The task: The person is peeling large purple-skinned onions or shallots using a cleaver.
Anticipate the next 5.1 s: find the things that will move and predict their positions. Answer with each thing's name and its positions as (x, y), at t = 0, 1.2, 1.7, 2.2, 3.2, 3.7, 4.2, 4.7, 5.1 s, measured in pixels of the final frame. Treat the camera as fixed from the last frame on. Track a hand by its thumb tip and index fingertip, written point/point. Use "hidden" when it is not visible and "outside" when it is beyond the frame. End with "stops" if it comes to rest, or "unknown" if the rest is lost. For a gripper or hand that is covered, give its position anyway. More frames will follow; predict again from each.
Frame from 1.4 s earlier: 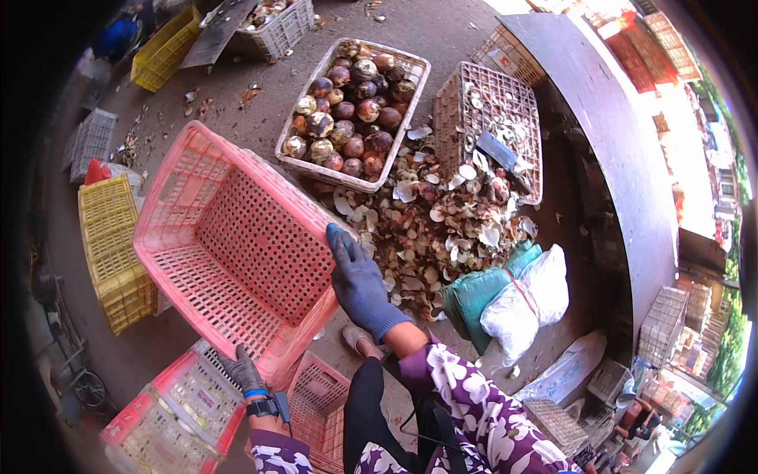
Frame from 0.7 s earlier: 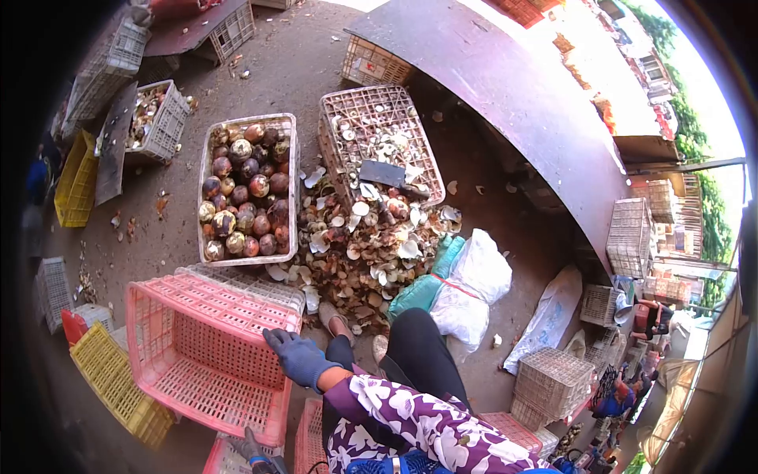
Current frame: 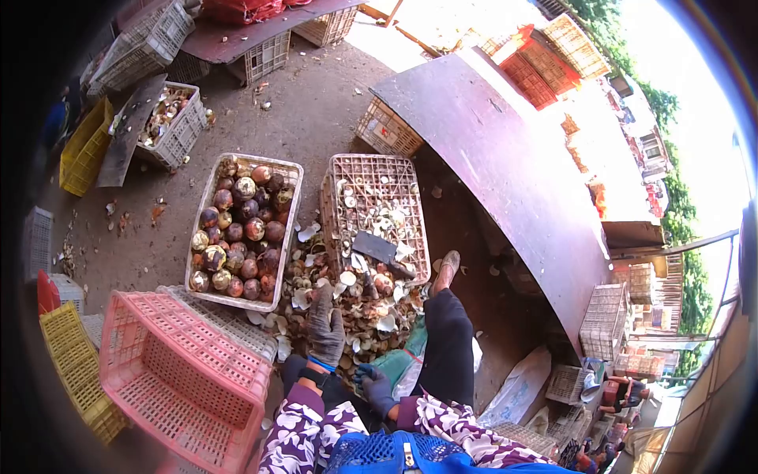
dark cleaver: (375, 248) (373, 250) (388, 258) (390, 281) (430, 215) (396, 230) (387, 237) (384, 231) (393, 232)
small curved knife: hidden (365, 264) (355, 263) (350, 300) (412, 235) stops
mottled purple-yellow onion: (214, 257) (214, 257) (214, 257) (214, 257) (214, 257) (214, 257) (214, 257) (217, 259) (324, 227)
left hand: (334, 311)/(329, 291) (380, 284)/(368, 265) (368, 286)/(351, 271) (367, 309)/(356, 298) (399, 251)/(393, 241) (282, 294)/(275, 287) (261, 269)/(249, 268) (236, 249)/(210, 250) (341, 231)/(325, 213)
right hand: (362, 377)/(359, 364) (406, 267)/(398, 254) (411, 279)/(415, 279) (419, 303)/(419, 303) (436, 252)/(430, 248) (413, 253)/(407, 254) (402, 260)/(398, 258) (394, 251)/(392, 248) (408, 253)/(405, 252)

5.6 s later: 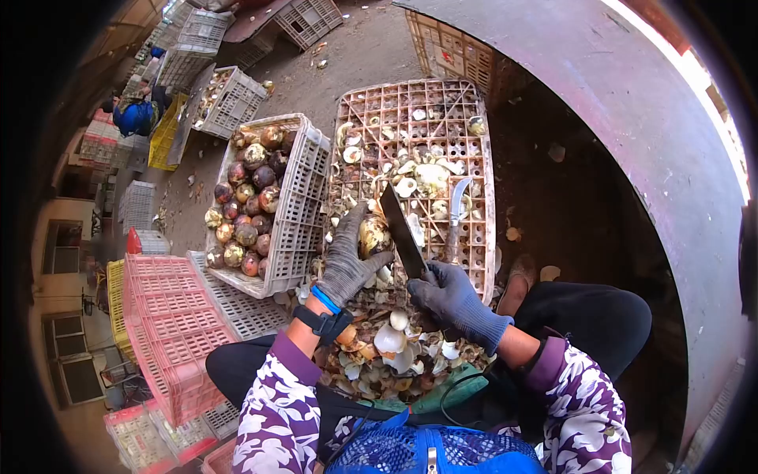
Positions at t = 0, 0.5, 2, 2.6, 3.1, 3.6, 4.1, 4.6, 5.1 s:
dark cleaver: (404, 235) (393, 237) (371, 226) (378, 231) (367, 226) (365, 249) (384, 232) (378, 256) (356, 233)
mottled purple-yellow onion: (372, 236) (365, 244) (348, 255) (355, 242) (351, 249) (354, 250) stops
left hand: (387, 257)/(362, 205) (387, 265)/(352, 218) (371, 272)/(336, 237) (375, 267)/(339, 220) (368, 268)/(335, 226) (376, 268)/(353, 230) (375, 268)/(341, 226) stops
right hand: (412, 286)/(413, 287) (412, 299)/(415, 280) (388, 271)/(398, 267) (388, 283)/(391, 283) (384, 285)/(387, 272) (391, 302)/(397, 287) (400, 288)/(403, 287) (400, 311)/(415, 307) (379, 281)/(393, 278)

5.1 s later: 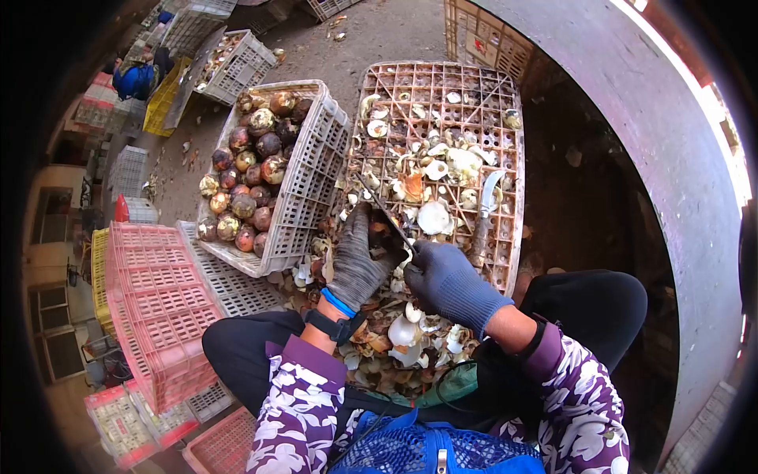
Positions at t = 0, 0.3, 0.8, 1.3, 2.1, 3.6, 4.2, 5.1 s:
dark cleaver: (386, 213) (377, 210) (385, 207) (369, 211) (386, 205) (454, 171) (437, 184) (416, 238)
mottled purple-yellow onion: (379, 235) (378, 235) (369, 232) (294, 222) (341, 218) (423, 96) stops
large reddish onion: (272, 169) (272, 169) (272, 169) (272, 169) (272, 169) (273, 167) (272, 173) (376, 230)
left hand: (399, 250)/(368, 207) (391, 253)/(365, 210) (384, 253)/(355, 205) (248, 237)/(290, 199) (292, 231)/(333, 203) (285, 168)/(265, 160) (282, 183)/(265, 164) (389, 231)/(369, 201)
right hand: (409, 270)/(423, 267) (396, 260)/(411, 252) (404, 258)/(415, 255) (398, 277)/(396, 270) (401, 288)/(397, 278) (443, 228)/(447, 231) (439, 234)/(451, 225) (426, 297)/(434, 303)

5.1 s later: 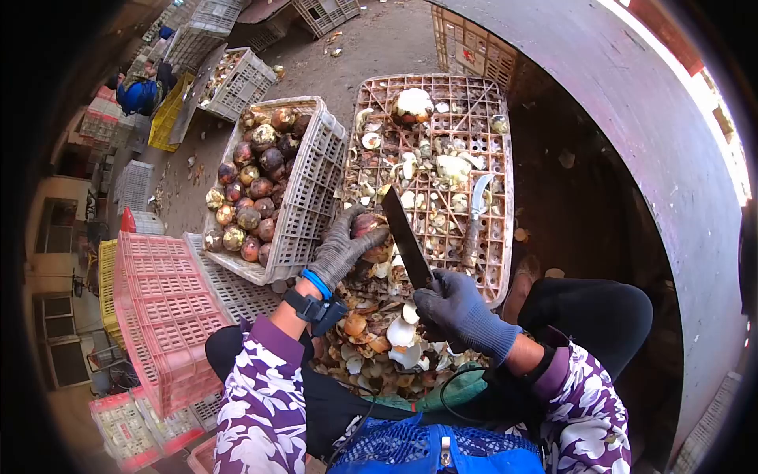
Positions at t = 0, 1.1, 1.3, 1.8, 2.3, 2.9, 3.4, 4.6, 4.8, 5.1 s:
dark cleaver: (406, 239) (406, 227) (396, 215) (383, 216) (392, 222) (387, 234) (385, 231) (369, 226) (363, 222) (355, 218)
large reddish onion: (371, 235) (383, 232) (382, 234) (379, 240) (342, 228) (359, 232) (350, 239) (356, 241) stops
left hand: (383, 234)/(364, 208) (394, 258)/(373, 202) (391, 255)/(371, 203) (393, 258)/(369, 206) (359, 245)/(330, 211) (372, 255)/(345, 204) (367, 258)/(341, 214) (374, 262)/(342, 213) (370, 262)/(340, 214) (364, 264)/(342, 216)
right hand: (417, 294)/(425, 300) (420, 280)/(431, 286) (408, 264)/(420, 270) (398, 267)/(411, 266) (399, 271)/(406, 280) (398, 285)/(408, 293) (399, 289)/(405, 290) (386, 277)/(395, 282) (376, 271)/(390, 279) (368, 267)/(381, 266)

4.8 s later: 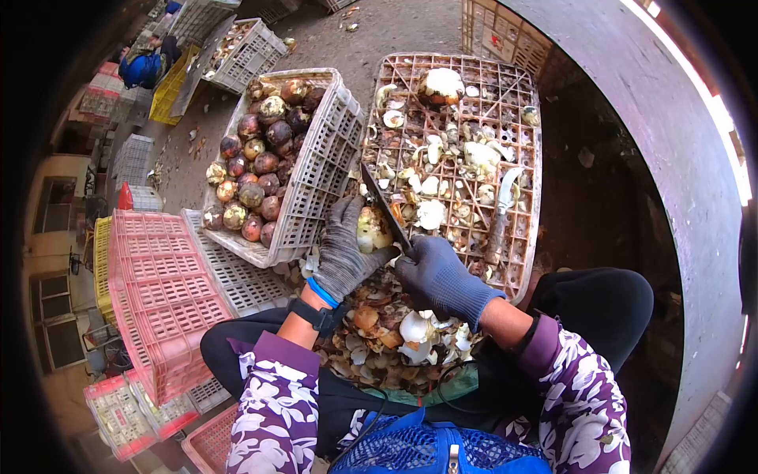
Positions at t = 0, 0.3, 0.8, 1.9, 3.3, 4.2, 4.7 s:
dark cleaver: (385, 209) (376, 203) (382, 207) (394, 194) (449, 170) (433, 224) (416, 233)
large reddish onion: (373, 229) (373, 234) (343, 223) (349, 207) (408, 104) stops
small yellowish onion: (217, 173) (217, 173) (217, 173) (217, 173) (216, 179) (372, 216) (375, 218)
left hand: (387, 251)/(358, 198) (380, 253)/(361, 200) (362, 249)/(333, 201) (313, 210)/(349, 187) (228, 169)/(207, 157) (384, 236)/(372, 195) (387, 238)/(369, 196)
right hand: (398, 264)/(411, 273) (387, 258)/(400, 257) (400, 257)/(410, 256) (399, 274)/(398, 275) (450, 228)/(449, 243) (445, 285)/(445, 285) (427, 287)/(434, 297)

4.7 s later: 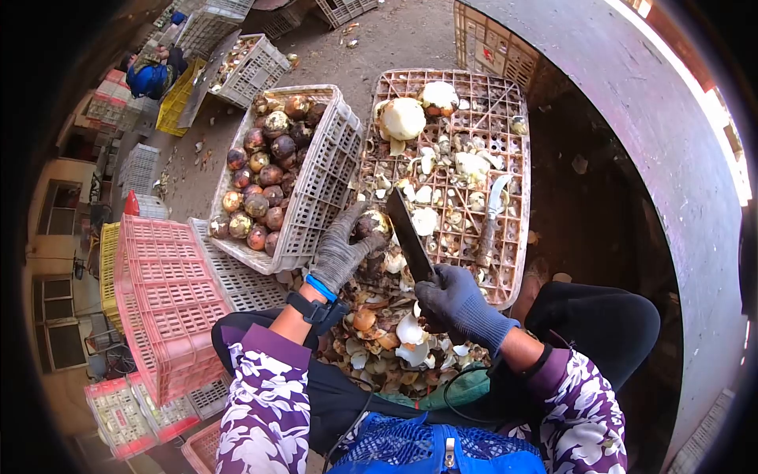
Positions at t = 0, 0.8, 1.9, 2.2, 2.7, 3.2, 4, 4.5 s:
dark cleaver: (409, 237) (409, 235) (386, 203) (390, 225) (387, 232) (387, 246) (366, 221) (361, 224)
small yellowish onion: (372, 225) (373, 223) (347, 228) (357, 216) (360, 236) (360, 238) (359, 240) (357, 245)
left hand: (382, 243)/(366, 204) (386, 238)/(371, 203) (366, 249)/(343, 213) (376, 238)/(354, 191) (375, 256)/(355, 215) (365, 259)/(352, 221) stops
right hand: (419, 287)/(426, 297) (422, 288)/(435, 298) (397, 248)/(412, 250) (398, 273)/(406, 284) (405, 283)/(411, 286) (409, 298)/(423, 303) (387, 268)/(401, 270) (380, 268)/(394, 265)

